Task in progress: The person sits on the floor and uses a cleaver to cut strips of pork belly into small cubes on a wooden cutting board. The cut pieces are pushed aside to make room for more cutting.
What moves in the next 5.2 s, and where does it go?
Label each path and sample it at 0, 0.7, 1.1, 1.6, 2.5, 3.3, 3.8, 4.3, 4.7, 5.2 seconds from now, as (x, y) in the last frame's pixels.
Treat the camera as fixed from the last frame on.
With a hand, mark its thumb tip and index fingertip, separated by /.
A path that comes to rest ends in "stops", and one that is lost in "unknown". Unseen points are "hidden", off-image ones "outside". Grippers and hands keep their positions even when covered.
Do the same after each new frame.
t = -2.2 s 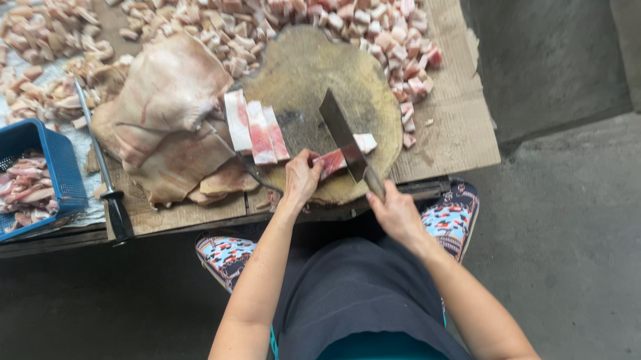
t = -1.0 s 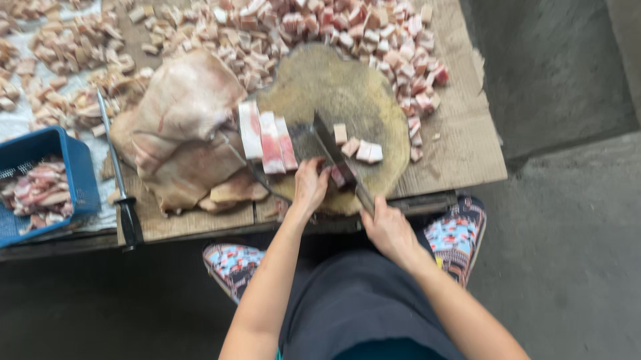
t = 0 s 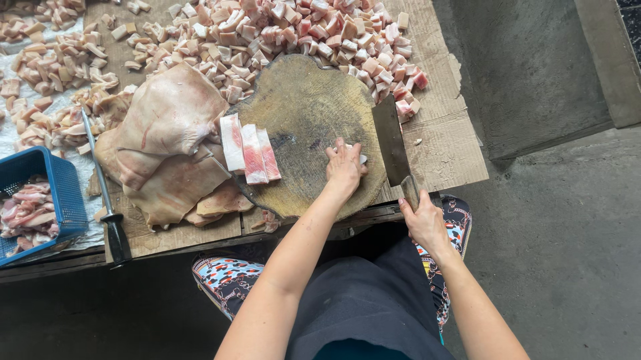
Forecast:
steel cleaver: (394, 146) (394, 150) (395, 151) (383, 149) (370, 128) (354, 109) (369, 124) (344, 161) (336, 148) (357, 98)
white pork strip with pink edge: (232, 140) (232, 140) (232, 140) (223, 145) (336, 187) (329, 187) (330, 188) (322, 188) (333, 182) (331, 180)
handful of pork cubes: (350, 154) (283, 175) hidden hidden hidden hidden hidden hidden hidden hidden
left hand: (364, 170)/(360, 149) (266, 152)/(285, 162) (210, 67)/(215, 75) (239, 158)/(222, 159) (314, 190)/(311, 189) (318, 187)/(314, 186) (316, 189)/(311, 189) (314, 189)/(311, 188) (322, 186)/(318, 185) (319, 175)/(321, 174)
right hand: (400, 199)/(412, 202) (399, 204)/(412, 202) (397, 203)/(411, 207) (395, 209)/(409, 201) (389, 201)/(400, 191) (371, 199)/(381, 195) (383, 189)/(389, 195) (367, 210)/(378, 210) (356, 207)/(370, 198) (371, 196)/(383, 188)

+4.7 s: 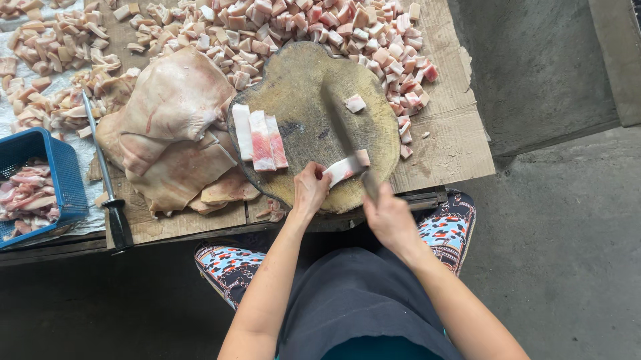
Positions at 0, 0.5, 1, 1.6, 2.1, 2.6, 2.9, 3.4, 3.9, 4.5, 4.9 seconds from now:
steel cleaver: (346, 135) (371, 83) (360, 127) (394, 132) (397, 134) (395, 137) (392, 141) (387, 140) (386, 144) (359, 147) (378, 88)
pork strip with red patch: (261, 141) (261, 141) (261, 141) (261, 141) (261, 141) (261, 141) (261, 141) (258, 142) (347, 162) (340, 169) (340, 169)
handful of pork cubes: hidden (351, 153) (351, 153) (358, 141) (352, 91) (302, 121) hidden hidden hidden hidden hidden
left hand: (328, 174)/(324, 173) (326, 163)/(327, 162) (340, 181)/(332, 168) (368, 163)/(364, 144) (358, 106)/(356, 97) (285, 105)/(298, 111) (221, 55)/(197, 58) (279, 157)/(255, 146) (334, 167)/(324, 161) (323, 171)/(317, 168) (326, 172)/(320, 168)
right hand: (364, 194)/(377, 186) (382, 182)/(393, 175) (377, 184)/(382, 190) (399, 185)/(408, 191) (400, 186)/(411, 189) (399, 190)/(414, 188) (396, 194)/(409, 197) (399, 195)/(409, 194) (398, 195)/(409, 195) (379, 194)/(392, 187) (386, 182)/(398, 177)

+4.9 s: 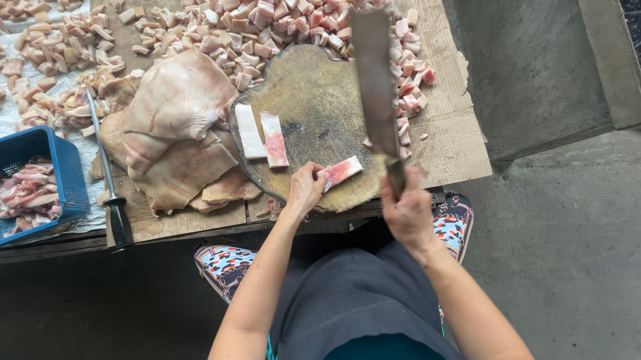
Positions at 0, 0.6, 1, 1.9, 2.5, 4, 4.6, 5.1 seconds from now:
steel cleaver: (378, 92) (401, 82) (350, 127) (360, 84) (350, 127) (363, 121) (360, 113) (349, 135)
pink and white pork strip: (274, 140) (274, 140) (274, 140) (274, 140) (274, 140) (334, 174) (329, 178) (329, 178)
left hand: (326, 174)/(320, 171) (331, 170)/(325, 168) (329, 171)/(325, 170) (338, 183)/(323, 158) (342, 184)/(333, 174) (314, 180)/(307, 176) (313, 178)/(308, 173) (318, 178)/(312, 174)
right hand: (385, 183)/(397, 179) (390, 178)/(402, 177) (374, 188)/(383, 183) (377, 181)/(387, 172) (367, 179)/(370, 188) (384, 189)/(393, 182) (385, 188)/(394, 182) (374, 193)/(384, 189)

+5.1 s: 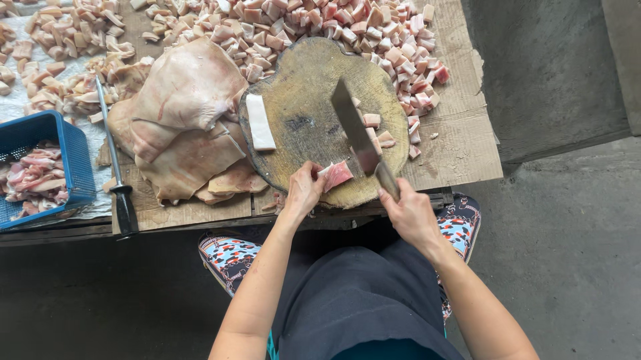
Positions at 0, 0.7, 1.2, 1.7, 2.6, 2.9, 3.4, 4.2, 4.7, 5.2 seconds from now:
steel cleaver: (359, 132) (348, 112) (333, 151) (392, 107) (406, 142) (409, 143) (393, 140) (343, 105) (345, 135) (333, 149)
white pork fat strip: (260, 122) (260, 122) (260, 122) (260, 122) (260, 122) (270, 121) (328, 170) (320, 171) (323, 172) (327, 170)
left hand: (325, 174)/(318, 170) (327, 170)/(324, 165) (328, 175)/(323, 166) (341, 177)/(325, 165) (252, 114)/(246, 113) (280, 139)/(265, 136) (316, 175)/(312, 170) (307, 173)/(304, 167) (315, 171)/(310, 166) (317, 170)/(312, 166)
right hand: (382, 192)/(391, 188) (375, 186)/(384, 182) (360, 202)/(371, 193) (400, 185)/(404, 189) (402, 199)/(412, 205) (402, 199)/(411, 204) (398, 197)/(405, 201) (370, 176)/(381, 171) (371, 188)/(382, 184) (358, 199)/(370, 192)

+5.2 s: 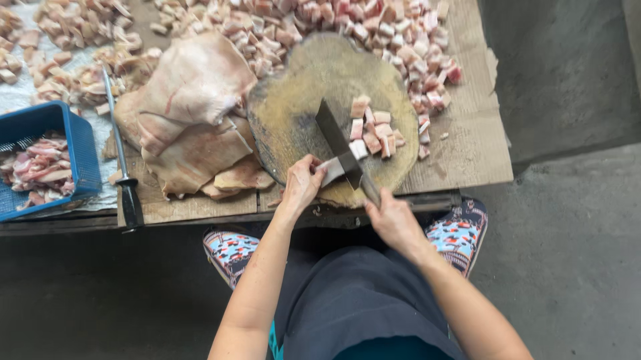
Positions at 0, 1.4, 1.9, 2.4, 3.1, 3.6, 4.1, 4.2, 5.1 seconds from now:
steel cleaver: (340, 147) (349, 136) (424, 126) (406, 119) (347, 3) (394, 118) stops
small heap of pork cubes: (374, 130) (374, 130) (373, 127) (391, 106) hidden hidden hidden hidden hidden
left hand: (324, 167)/(319, 163) (337, 179)/(329, 168) (357, 164)/(339, 114) (402, 143)/(379, 92) outside (355, 109)/(351, 88) (354, 110)/(353, 91) (355, 110)/(352, 92) (208, 103)/(195, 89)
right hand: (364, 199)/(377, 192) (375, 189)/(378, 193) (425, 175)/(436, 183) (405, 173)/(407, 177) (369, 98)/(378, 97) (399, 176)/(411, 172) stops

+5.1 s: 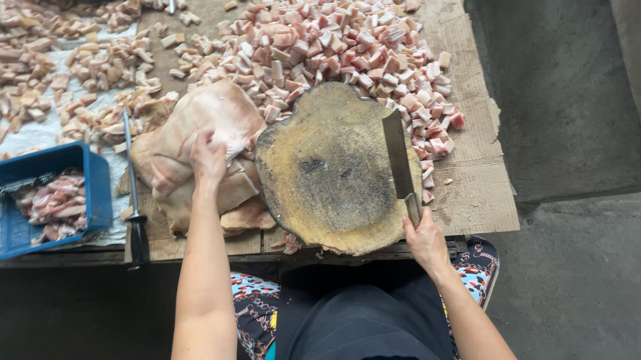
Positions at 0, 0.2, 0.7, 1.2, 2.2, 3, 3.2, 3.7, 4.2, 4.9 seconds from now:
steel cleaver: (400, 160) (405, 156) (398, 163) (393, 163) (425, 172) (348, 164) (362, 163) (368, 159) (355, 157) (324, 90)
large slab of pork with skin: (210, 122) (210, 122) (215, 116) (155, 125) (334, 158) (351, 175) (349, 174) (347, 174) (350, 174) (335, 178)
left hand: (223, 144)/(212, 131) (200, 174)/(184, 162) (233, 141)/(226, 121) (121, 89)/(123, 77) (318, 177)/(314, 185) (306, 162)/(301, 155) (310, 165)/(314, 150) (293, 199)/(288, 199) (314, 190)/(310, 193) (298, 163)/(286, 154)
right hand: (405, 216)/(417, 214) (410, 213)/(423, 199) (406, 215)/(420, 218) (404, 217)/(418, 218) (428, 225)/(440, 228) (372, 215)/(387, 212) (380, 214)/(395, 208) (382, 212)/(397, 209) (374, 211)/(383, 210) (351, 169)/(357, 176)

